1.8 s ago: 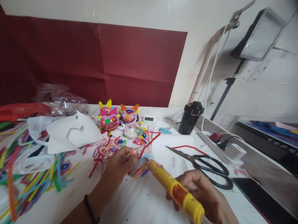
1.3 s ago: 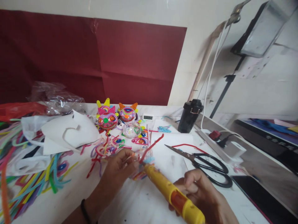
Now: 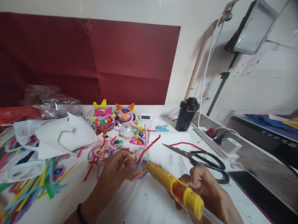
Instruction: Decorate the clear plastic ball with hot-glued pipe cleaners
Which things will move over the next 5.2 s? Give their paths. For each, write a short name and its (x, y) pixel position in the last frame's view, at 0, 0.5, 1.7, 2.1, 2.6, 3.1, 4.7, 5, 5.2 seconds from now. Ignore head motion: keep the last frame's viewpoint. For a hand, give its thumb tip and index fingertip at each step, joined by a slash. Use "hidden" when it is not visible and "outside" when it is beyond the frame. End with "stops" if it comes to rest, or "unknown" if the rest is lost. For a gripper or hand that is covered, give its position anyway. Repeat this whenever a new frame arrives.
yellow hot glue gun: (176, 189) (175, 190) (175, 196) (176, 196) (177, 195) (177, 195) (186, 183) (188, 181) (190, 179)
right hand: (194, 208)/(195, 189) (195, 211)/(195, 189) (198, 223)/(198, 195) unknown

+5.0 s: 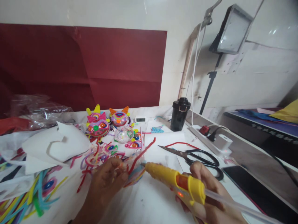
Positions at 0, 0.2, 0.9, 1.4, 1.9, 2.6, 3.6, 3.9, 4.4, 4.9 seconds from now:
clear plastic ball with colorful pipe cleaner stripes: (135, 172) (134, 172) (126, 165) (129, 169) (130, 171) (129, 171) (130, 172) (132, 173) (133, 174) (133, 182)
yellow hot glue gun: (179, 184) (181, 182) (158, 191) (156, 203) stops
red pipe cleaner: (142, 153) (140, 152) (127, 142) (134, 148) (135, 159) (133, 161) (132, 162) (133, 164) (133, 167) hidden
left hand: (130, 169)/(122, 173) (128, 168)/(122, 171) (118, 158)/(115, 159) (123, 164)/(118, 168) (125, 167)/(120, 170) (125, 168)/(119, 167) (123, 168)/(118, 167) (125, 168)/(121, 165) (122, 163)/(124, 162) (133, 178)/(129, 181)
right hand: (185, 194)/(196, 183) (187, 197)/(196, 180) (170, 207)/(168, 189) (159, 178)/(151, 172) (141, 155)/(143, 159) (140, 161)/(141, 161) (139, 165)/(141, 154) (143, 165)/(142, 159) (144, 166)/(143, 160) (130, 190)/(132, 172)

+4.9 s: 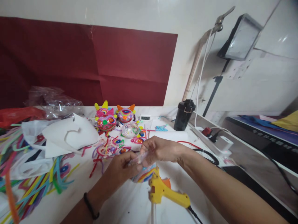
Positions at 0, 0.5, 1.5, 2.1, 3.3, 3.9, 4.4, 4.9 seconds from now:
clear plastic ball with colorful pipe cleaner stripes: (144, 168) (143, 168) (140, 164) (140, 162) (141, 160) (143, 160) stops
yellow hot glue gun: (162, 190) (162, 190) (162, 190) (162, 190) (169, 191) (169, 191) (171, 190) (174, 186)
left hand: (144, 165)/(139, 168) (142, 164)/(139, 166) (138, 161)/(135, 161) (138, 157)/(134, 158) (138, 159)/(133, 162) (140, 161)/(135, 164) stops
right hand: (143, 173)/(143, 160) (141, 166)/(139, 154) (146, 153)/(148, 157) (158, 152)/(156, 153) (185, 201)/(192, 194) (181, 205)/(189, 192) (185, 204)/(189, 188) (192, 202)/(194, 184)

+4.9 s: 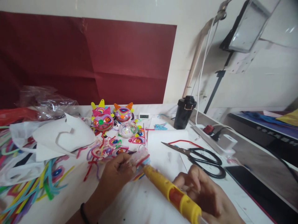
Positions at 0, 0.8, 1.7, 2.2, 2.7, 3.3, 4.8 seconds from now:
clear plastic ball with colorful pipe cleaner stripes: (140, 164) (140, 164) (140, 165) (140, 166) (141, 165) (142, 165) (135, 159)
yellow hot glue gun: (172, 194) (173, 194) (176, 187) (178, 184) (175, 193) (175, 195) (165, 156)
red pipe cleaner: (142, 160) (143, 160) (143, 161) (143, 161) (144, 162) (145, 163) (136, 151)
left hand: (134, 165)/(131, 169) (136, 166)/(130, 171) (137, 166)/(131, 170) (136, 166)/(130, 171) (137, 167)/(131, 171) (137, 167)/(132, 172) (133, 154)/(131, 156)
right hand: (192, 215)/(195, 192) (193, 213)/(196, 192) (195, 214)/(199, 188) (194, 204)/(200, 186) (194, 210)/(198, 191) (194, 212)/(197, 192) (175, 165)/(171, 153)

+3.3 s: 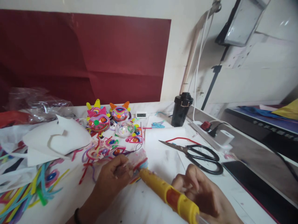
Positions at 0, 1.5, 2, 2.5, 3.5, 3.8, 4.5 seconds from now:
clear plastic ball with colorful pipe cleaner stripes: (138, 166) (131, 159) (131, 158) (131, 157) (130, 152) (131, 150) (135, 147)
yellow hot glue gun: (170, 195) (162, 155) (163, 152) (162, 156) (161, 148) (163, 145) (163, 144)
red pipe cleaner: (141, 163) (132, 151) (132, 151) (132, 151) (129, 143) (131, 142) (135, 140)
left hand: (133, 168)/(127, 173) (129, 155)/(127, 157) unknown
right hand: (189, 213)/(193, 191) (171, 164)/(168, 151) (168, 157)/(171, 148) (171, 163)/(168, 151) (170, 155)/(170, 144) (172, 153)/(172, 142) (171, 151)/(173, 143)

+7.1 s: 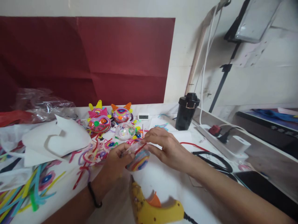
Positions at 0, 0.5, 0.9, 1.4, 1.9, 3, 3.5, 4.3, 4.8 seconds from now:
clear plastic ball with colorful pipe cleaner stripes: (138, 157) (137, 157) (138, 158) (138, 158) (138, 159) (142, 167) (144, 170) (153, 165) (155, 163)
red pipe cleaner: (140, 149) (140, 153) (140, 153) (140, 153) (141, 154) (143, 162) (144, 164) hidden hidden
left hand: (136, 153)/(133, 155) (137, 154)/(132, 155) (137, 154)/(132, 157) (137, 156)/(132, 158) (136, 157)/(133, 158) (140, 163)/(134, 162) (139, 165)/(137, 161) (156, 161)/(152, 158) (160, 162)/(157, 156)
right hand: (144, 146)/(141, 147) (145, 148)/(146, 154) (147, 149)/(146, 154) (147, 150)/(146, 150) (148, 153)/(148, 148) (150, 165)/(147, 148) (151, 166)/(149, 146) (159, 163)/(159, 139) (157, 161)/(157, 141)

